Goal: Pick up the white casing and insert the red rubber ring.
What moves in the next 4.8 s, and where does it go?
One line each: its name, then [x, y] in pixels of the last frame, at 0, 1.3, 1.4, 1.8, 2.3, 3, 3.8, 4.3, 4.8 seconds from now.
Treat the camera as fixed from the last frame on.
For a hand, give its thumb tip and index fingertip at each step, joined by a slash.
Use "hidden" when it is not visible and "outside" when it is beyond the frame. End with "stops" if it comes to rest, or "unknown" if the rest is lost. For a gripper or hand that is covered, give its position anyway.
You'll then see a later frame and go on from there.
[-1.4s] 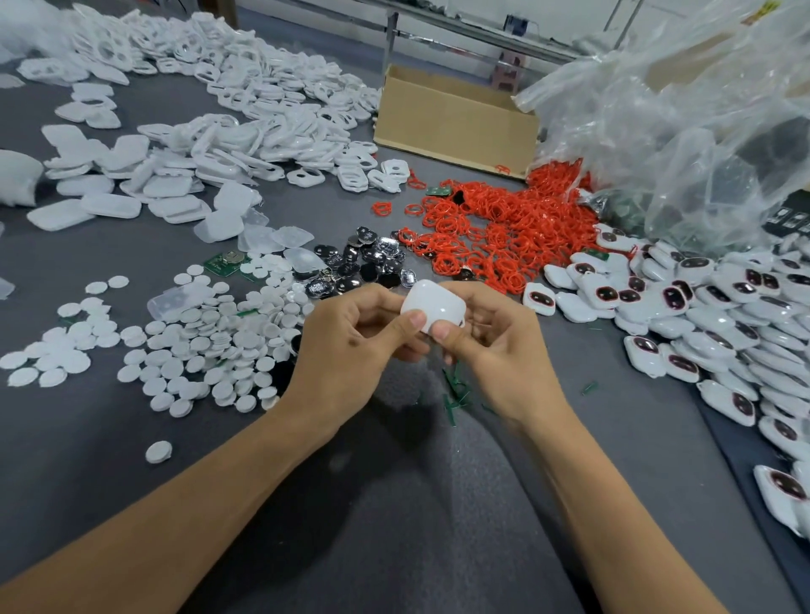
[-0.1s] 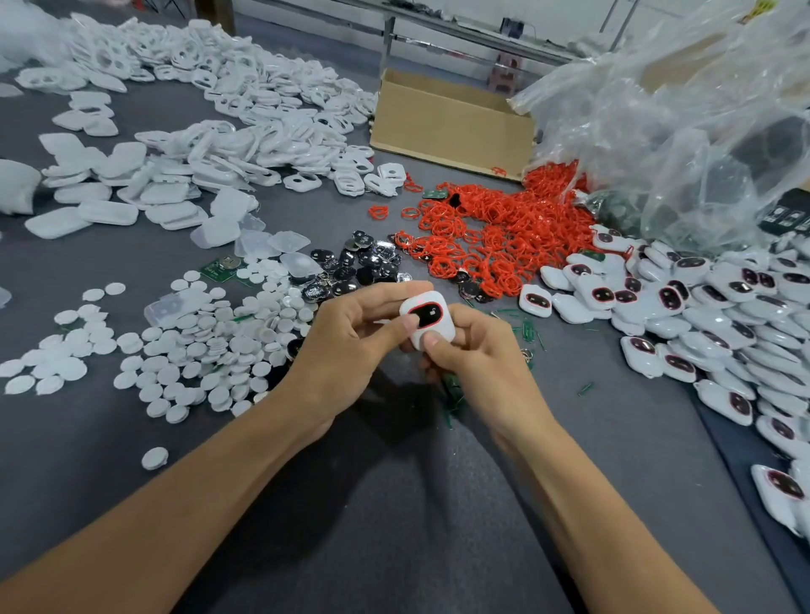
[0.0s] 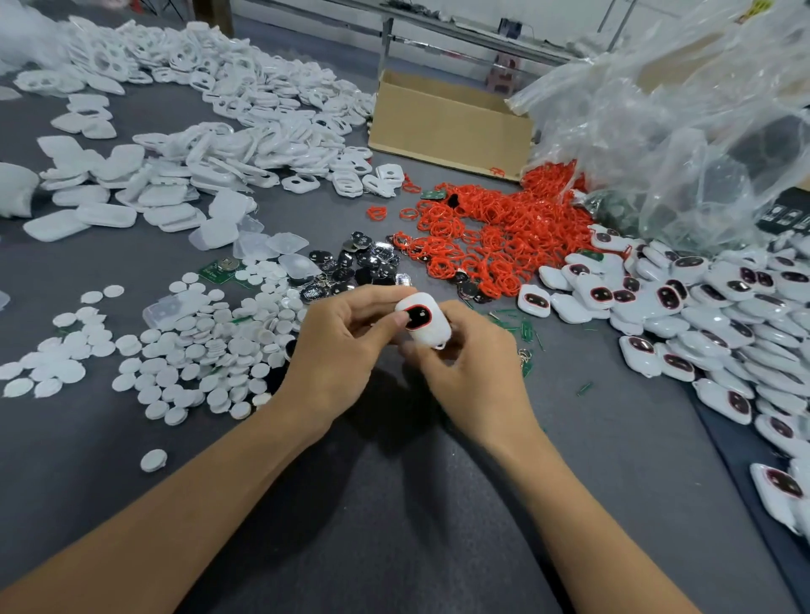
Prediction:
white plastic device with red-ringed black face: [423, 320] [407, 325] [412, 323] [407, 322] [392, 336] [369, 345] [372, 351] [384, 332] [411, 314]
left hand: [407, 317]/[420, 289] [366, 282]/[393, 291] [376, 289]/[397, 295] [381, 299]/[398, 295] [316, 251]/[363, 263] [317, 248]/[366, 268] [316, 249]/[367, 272] [319, 248]/[372, 272] [397, 303]/[410, 288]
right hand: [405, 339]/[413, 327] [385, 347]/[404, 318] [389, 339]/[404, 307] [391, 335]/[398, 293] [364, 354]/[383, 323] [349, 364]/[381, 335] [345, 360]/[379, 321] [356, 348]/[385, 312] [408, 325]/[399, 307]

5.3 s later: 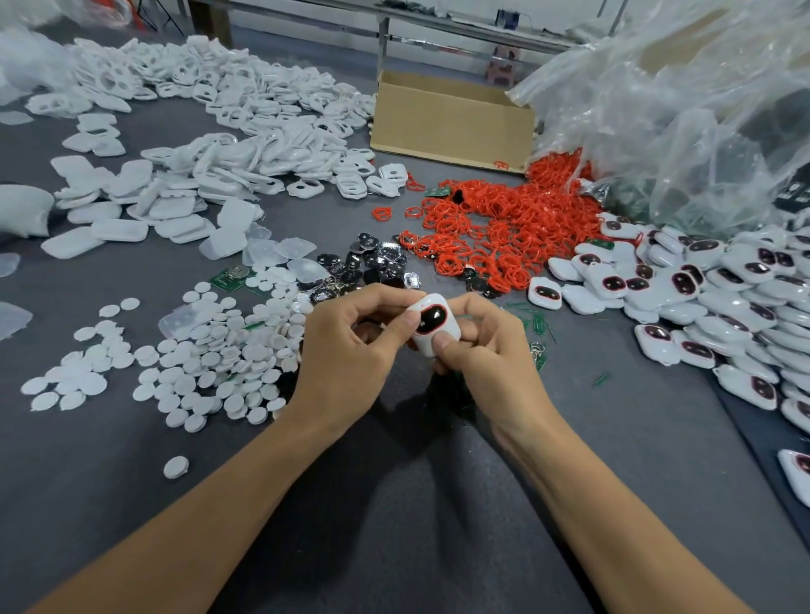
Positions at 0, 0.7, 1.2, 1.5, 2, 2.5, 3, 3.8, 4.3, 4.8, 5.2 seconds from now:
white plastic device with red-ringed black face: [433, 323] [454, 297] [393, 346] [400, 330] [424, 305] [387, 342] [378, 359] [384, 345] [376, 363] [404, 326] [409, 325]
left hand: [414, 314]/[426, 297] [364, 279]/[398, 293] [322, 256]/[361, 269] [322, 255]/[365, 270] [313, 252]/[368, 270] [302, 251]/[359, 268] stops
right hand: [428, 335]/[424, 321] [434, 297]/[437, 274] [384, 361]/[386, 340] [393, 334]/[385, 318] [431, 305]/[410, 284] [371, 357]/[364, 325] [368, 382]/[364, 338] [359, 370]/[366, 319] [362, 378]/[357, 330] [398, 345]/[401, 305] [412, 337]/[397, 303]

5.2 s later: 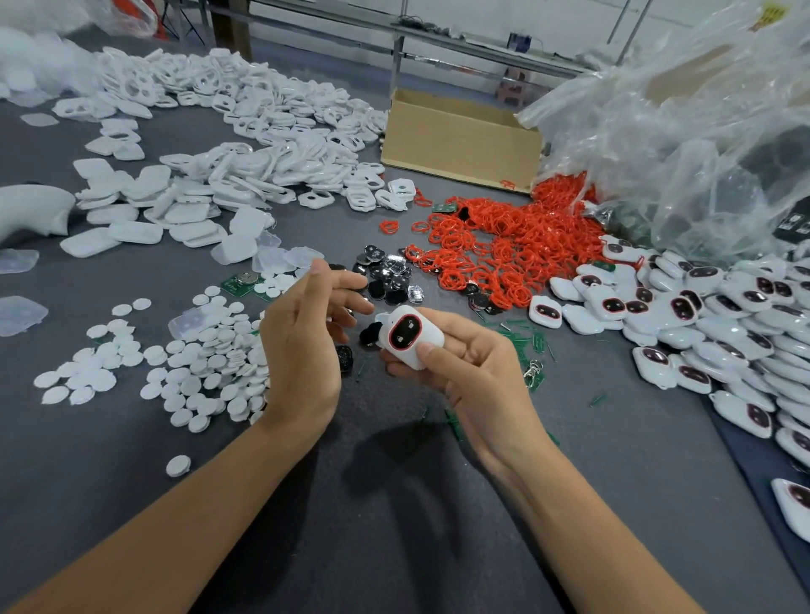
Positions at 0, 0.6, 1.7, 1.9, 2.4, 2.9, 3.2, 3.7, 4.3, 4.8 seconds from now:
white plastic device with red-ringed black face: [411, 337] [432, 325] [403, 354] [389, 368] [384, 360] [390, 344] [366, 373] [423, 329] [426, 328] [410, 339]
left hand: [314, 260]/[368, 281] [413, 313]/[429, 298] [368, 289]/[395, 298] [363, 284]/[389, 294] [360, 279]/[384, 291] [356, 277]/[380, 290] [353, 276]/[377, 291] [403, 310]/[420, 306] [408, 315]/[415, 309] [348, 263]/[383, 291]
right hand: [414, 349]/[401, 315] [428, 340]/[415, 311] [389, 369]/[401, 319] [381, 383]/[388, 326] [367, 390]/[377, 320] [360, 374]/[387, 335] [347, 394]/[370, 360] [413, 344]/[402, 349] [407, 340]/[414, 318] [385, 349]/[402, 304]

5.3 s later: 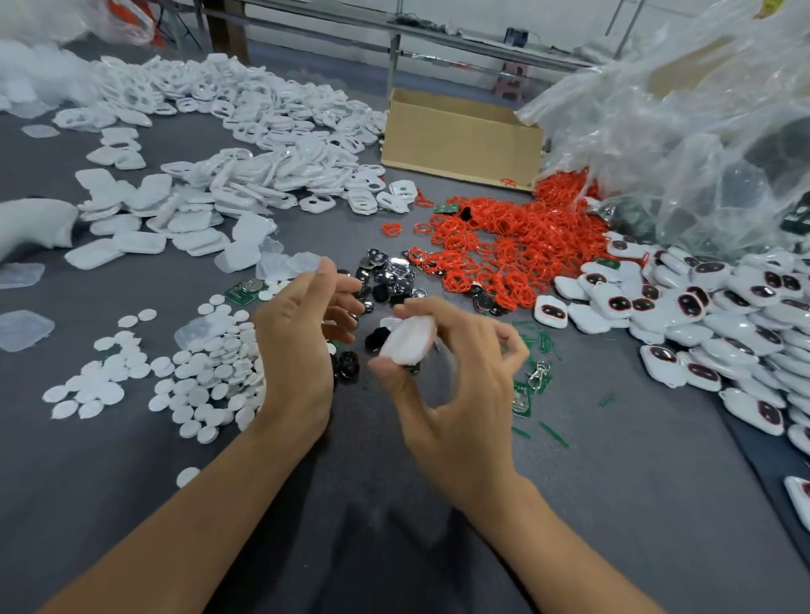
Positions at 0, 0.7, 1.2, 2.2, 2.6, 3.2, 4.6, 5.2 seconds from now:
white plastic device with red-ringed black face: [408, 341] [439, 323] [386, 367] [427, 332] [439, 341] [436, 339] [403, 350] [436, 334]
left hand: [321, 258]/[361, 285] [355, 274]/[384, 300] [344, 271]/[372, 297] [400, 318]/[409, 312] [420, 330]/[432, 318] [425, 330]/[431, 322] [363, 274]/[389, 309] [422, 320]/[423, 319]
right hand: [366, 357]/[393, 319] [402, 334]/[426, 304] [370, 389]/[377, 334] [415, 346]/[406, 327] [431, 359]/[415, 331] [427, 353]/[418, 334] [385, 381]/[398, 323] [409, 348]/[426, 314]

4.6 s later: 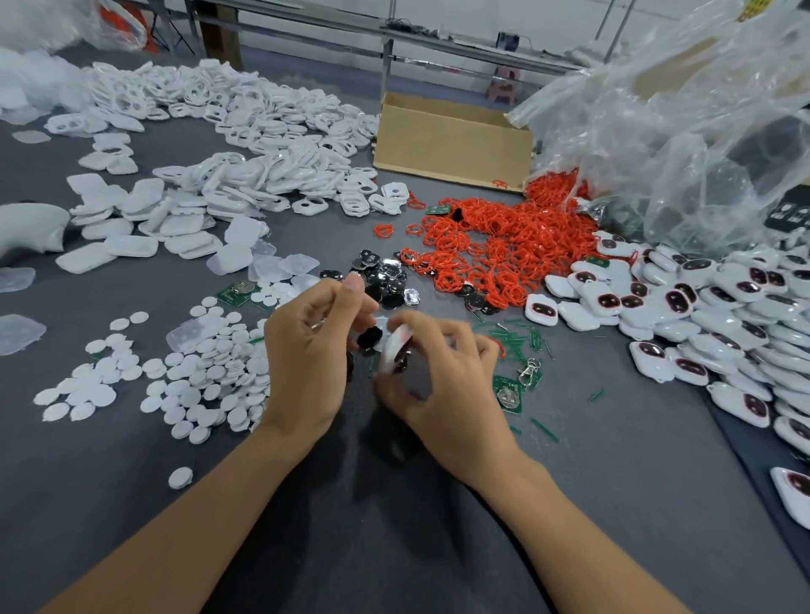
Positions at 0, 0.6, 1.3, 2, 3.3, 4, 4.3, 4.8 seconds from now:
white plastic device with red-ringed black face: [395, 348] [427, 332] [430, 343] [413, 318] [426, 338] [430, 350] [419, 330] [430, 338]
left hand: [353, 273]/[380, 307] [412, 318]/[414, 317] [416, 331]/[418, 325] [405, 311]/[404, 313] [427, 330]/[441, 340] [420, 337]/[437, 367] [421, 320]/[431, 343] [449, 364]/[438, 309]
right hand: [377, 379]/[389, 322] [401, 346]/[417, 312] [418, 361]/[414, 328] [412, 344]/[436, 297] [396, 370]/[435, 308] [409, 375]/[446, 334] [402, 367]/[423, 290] [448, 305]/[402, 352]

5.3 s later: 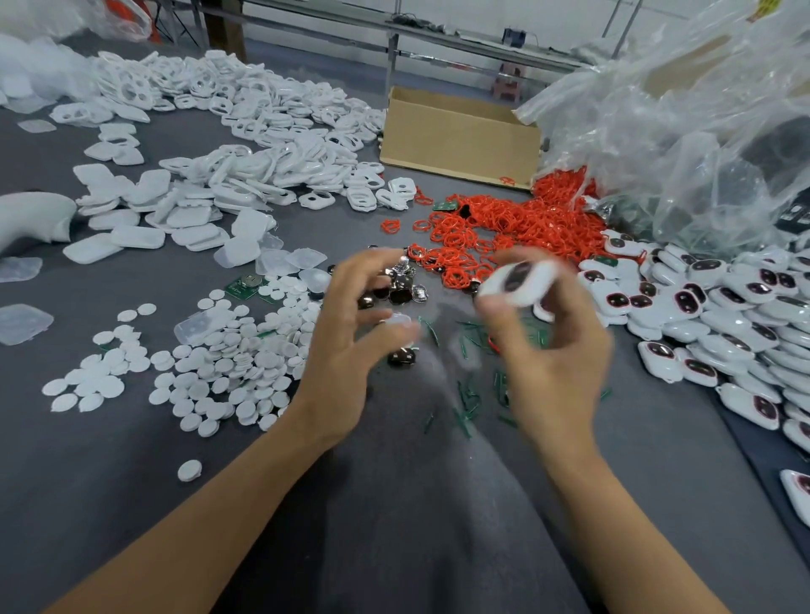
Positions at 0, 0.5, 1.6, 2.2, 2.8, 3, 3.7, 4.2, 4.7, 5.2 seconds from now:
white plastic device with red-ringed black face: [516, 284] [428, 341] [414, 348] [395, 365] [391, 369] [386, 370] [423, 333] [431, 344] [421, 355] [429, 348]
left hand: [420, 330]/[412, 256] [359, 270]/[362, 256] [364, 278]/[389, 285] [365, 280]/[391, 289] [369, 281]/[395, 293] [368, 280]/[395, 294] [361, 277]/[390, 292] [362, 277]/[389, 294] [362, 278]/[391, 296] [396, 297]/[419, 311]
right hand: [478, 296]/[493, 276] [403, 352]/[410, 308] [389, 366]/[396, 328] [377, 383]/[388, 342] [367, 384]/[380, 335] [364, 389]/[380, 338] [403, 344]/[385, 328] [419, 361]/[405, 328] [414, 374]/[396, 350] [422, 362]/[407, 343]

